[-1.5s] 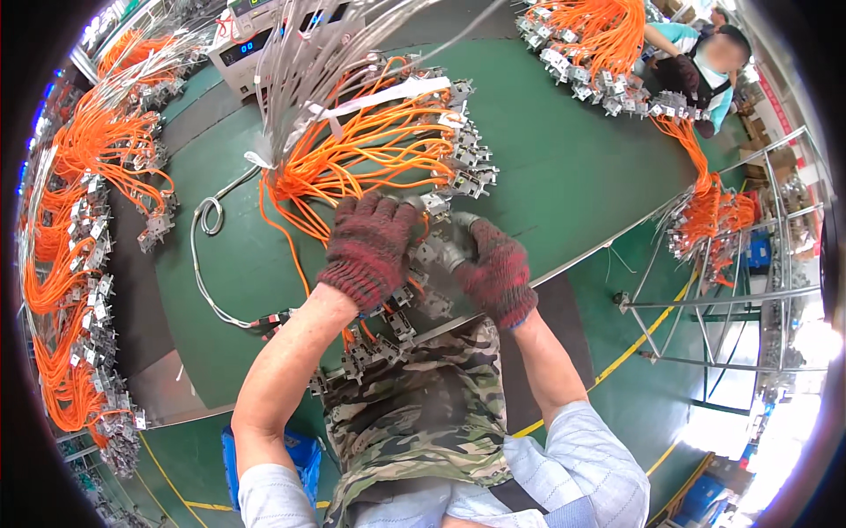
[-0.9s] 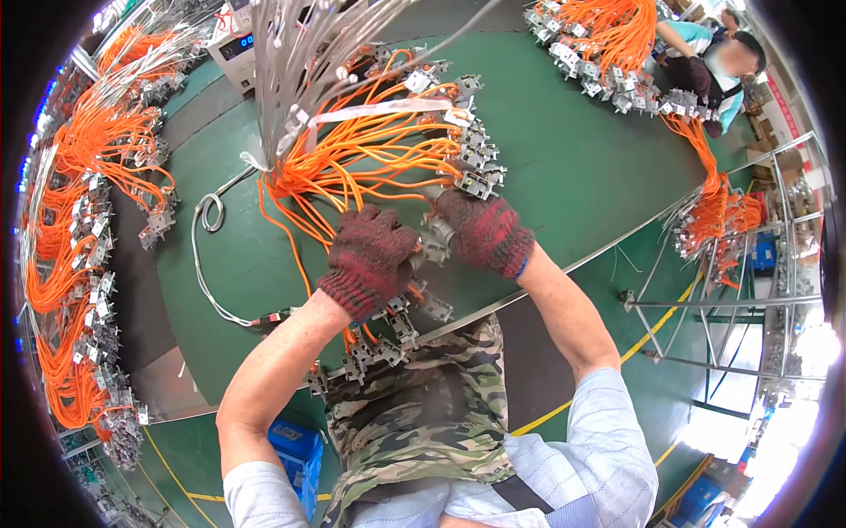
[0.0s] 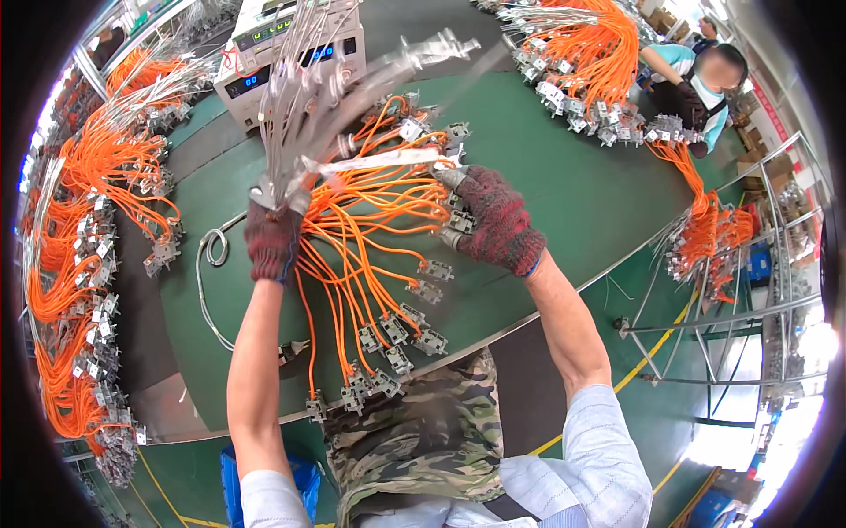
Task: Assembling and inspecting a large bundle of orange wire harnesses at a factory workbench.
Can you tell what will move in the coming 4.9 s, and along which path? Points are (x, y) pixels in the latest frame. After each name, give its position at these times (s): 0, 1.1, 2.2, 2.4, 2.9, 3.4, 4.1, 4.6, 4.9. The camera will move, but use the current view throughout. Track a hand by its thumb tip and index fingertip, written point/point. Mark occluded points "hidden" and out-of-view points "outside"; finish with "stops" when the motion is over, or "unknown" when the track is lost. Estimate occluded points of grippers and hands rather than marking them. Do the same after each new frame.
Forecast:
orange wire harness bundle with metal connectors: (350, 211) (353, 211) (323, 215) (310, 209) (317, 206) (320, 211) (328, 201) stops
test probe on grey cable: (291, 350) (291, 350) (291, 350) (291, 350) (238, 331) (160, 359) stops
left hand: (298, 198)/(268, 182) (295, 183)/(290, 181) (294, 155)/(287, 148) (289, 192)/(260, 152) (213, 341)/(207, 329) (221, 324)/(216, 298) (425, 210)/(417, 197) (429, 203)/(426, 194) (425, 243)/(428, 235)
right hand: (447, 232)/(444, 172) (467, 228)/(451, 202) (389, 346)/(382, 289) (389, 341)/(389, 282) (382, 346)/(390, 284) (454, 268)/(468, 217) (448, 270)/(460, 242) (449, 269)/(461, 246) (454, 296)/(460, 265)

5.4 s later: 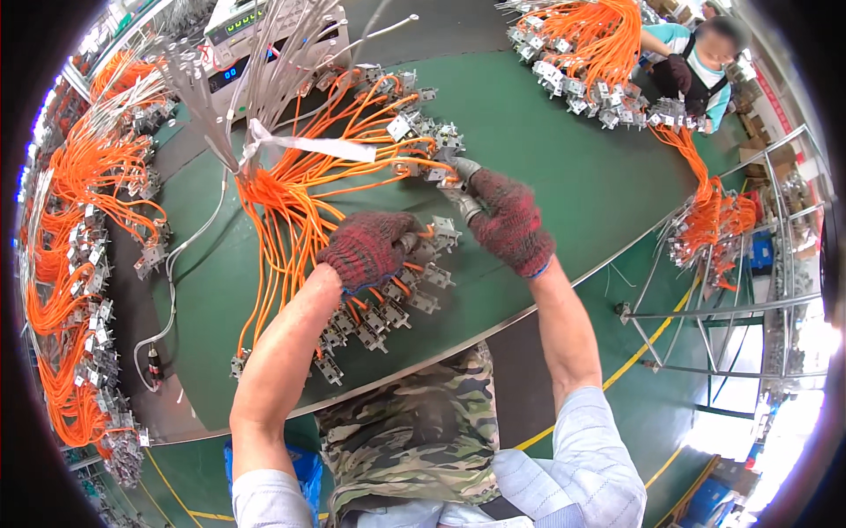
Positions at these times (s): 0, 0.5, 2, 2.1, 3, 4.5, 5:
left hand: (410, 240)/(413, 229) (406, 245)/(411, 232) (385, 227)/(403, 212) (387, 227)/(404, 212) (390, 225)/(409, 213) (394, 227)/(405, 217) (404, 199)/(403, 171)
right hand: (455, 205)/(447, 168) (452, 258)/(438, 216) (445, 155)/(444, 131) (442, 153)/(435, 130) (439, 228)/(406, 181) (444, 203)/(436, 181) (457, 193)/(451, 163)

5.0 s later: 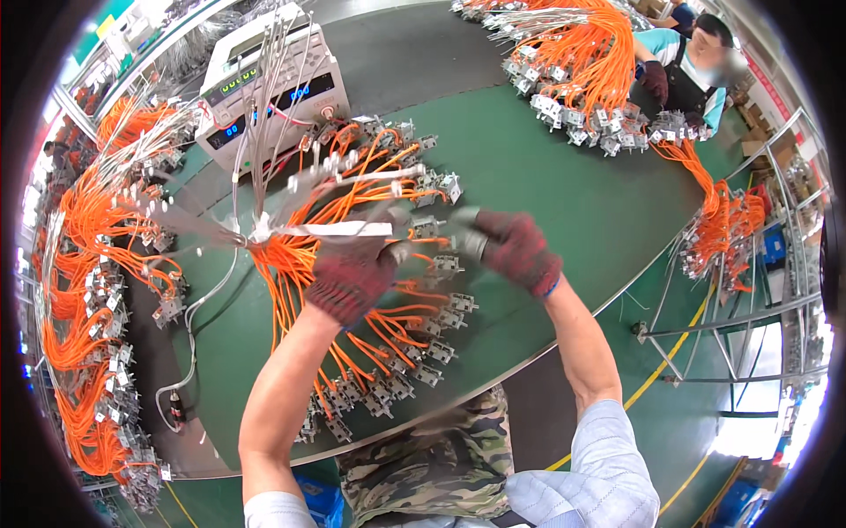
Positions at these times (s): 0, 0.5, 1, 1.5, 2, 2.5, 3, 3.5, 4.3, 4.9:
orange wire harness bundle with metal connectors: (304, 253) (315, 254) (306, 242) (306, 265) (292, 264) (305, 262) (316, 269) (316, 277) (320, 270) (324, 274)
left hand: (408, 257)/(406, 228) (435, 244)/(426, 238) (394, 193)/(376, 169) (400, 170)/(387, 166) (399, 181)/(395, 175) (422, 200)/(409, 175) (324, 174)/(300, 177) (296, 182)/(291, 187) (345, 174)/(337, 171) (367, 184)/(364, 192)
right hand: (461, 247)/(453, 215) (453, 206)/(442, 173) (455, 189)/(457, 163) (429, 198)/(432, 184) (436, 217)/(439, 202) (426, 175)/(431, 143) (371, 159)/(378, 136) (381, 187)/(394, 170) (382, 182)/(393, 168) (402, 217)/(411, 189)

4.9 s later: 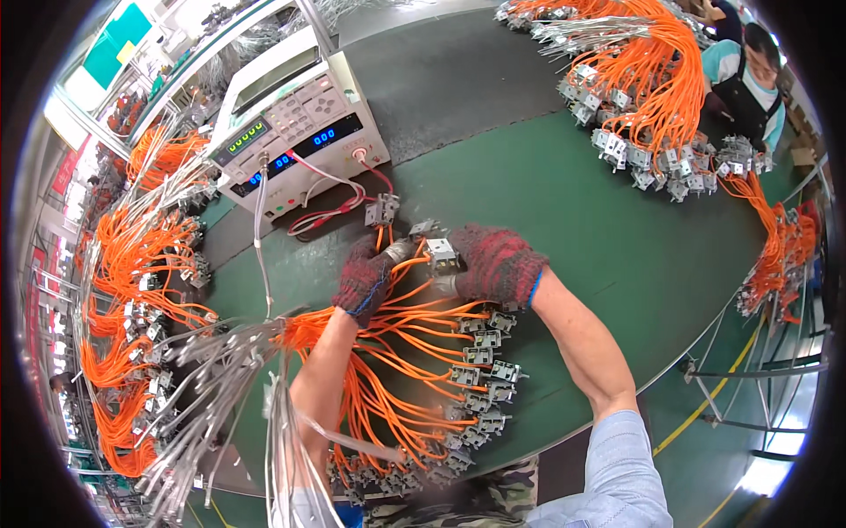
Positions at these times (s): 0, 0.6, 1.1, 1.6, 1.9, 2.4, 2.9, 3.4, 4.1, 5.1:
orange wire harness bundle with metal connectors: (357, 341) (358, 335) (363, 335) (360, 340) (363, 343) (367, 335) (372, 355) (373, 314) (432, 302) (408, 283)
left hand: (403, 244)/(402, 249) (400, 245)/(410, 235) (400, 241)/(407, 231) (401, 229)/(405, 228) (423, 241)/(429, 244) (429, 246)/(436, 247) (414, 254)/(410, 249) (362, 365)/(336, 342) (351, 269)/(349, 262) (190, 420)/(187, 409)
right hand: (441, 284)/(453, 246) (444, 263)/(442, 234) (450, 233)/(442, 217) (440, 219)/(432, 204) (453, 251)/(455, 236) (409, 224)/(413, 216) (437, 224)/(456, 225) (445, 212)/(467, 216) (525, 230)/(533, 226) (526, 243)/(532, 229)

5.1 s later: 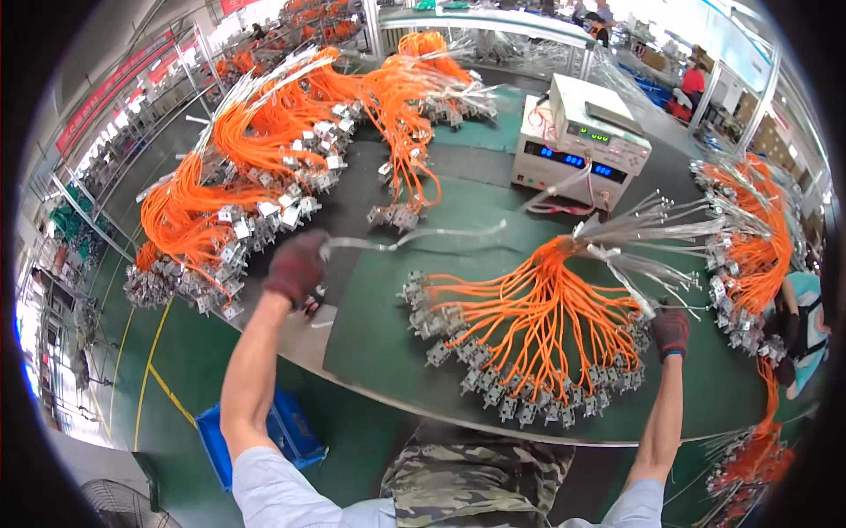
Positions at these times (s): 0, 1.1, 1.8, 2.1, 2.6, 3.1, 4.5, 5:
test probe on grey cable: (312, 298) (630, 399) (637, 392) (714, 310) (663, 283) (658, 283) (666, 296) (666, 303)
left hand: (321, 254)/(324, 244) (579, 405)/(578, 379) (611, 417)/(603, 406) (638, 341)/(642, 315) (625, 294)/(612, 292) stops
right hand: (653, 314)/(658, 309) (646, 367)/(627, 353) (626, 406)/(626, 380) (692, 318)/(697, 302) (656, 280)/(655, 274) (648, 279)/(646, 275) (661, 293)/(661, 289) (657, 305)/(660, 295)

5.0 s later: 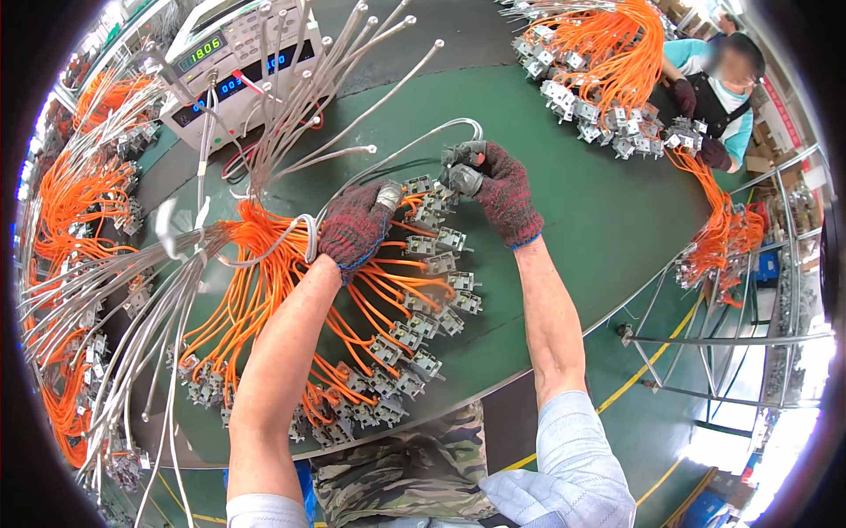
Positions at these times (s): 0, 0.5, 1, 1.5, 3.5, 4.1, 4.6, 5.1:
test probe on grey cable: (463, 165) (463, 184) (469, 195) (467, 193) (449, 202) (462, 216) (466, 223) (484, 243)
right hand: (455, 172)/(455, 153) (458, 194)/(463, 169) (474, 195)/(479, 174) (469, 196)/(475, 178) (439, 216)/(440, 194) (458, 227)/(455, 205) (467, 227)/(465, 207) (480, 243)/(481, 226)

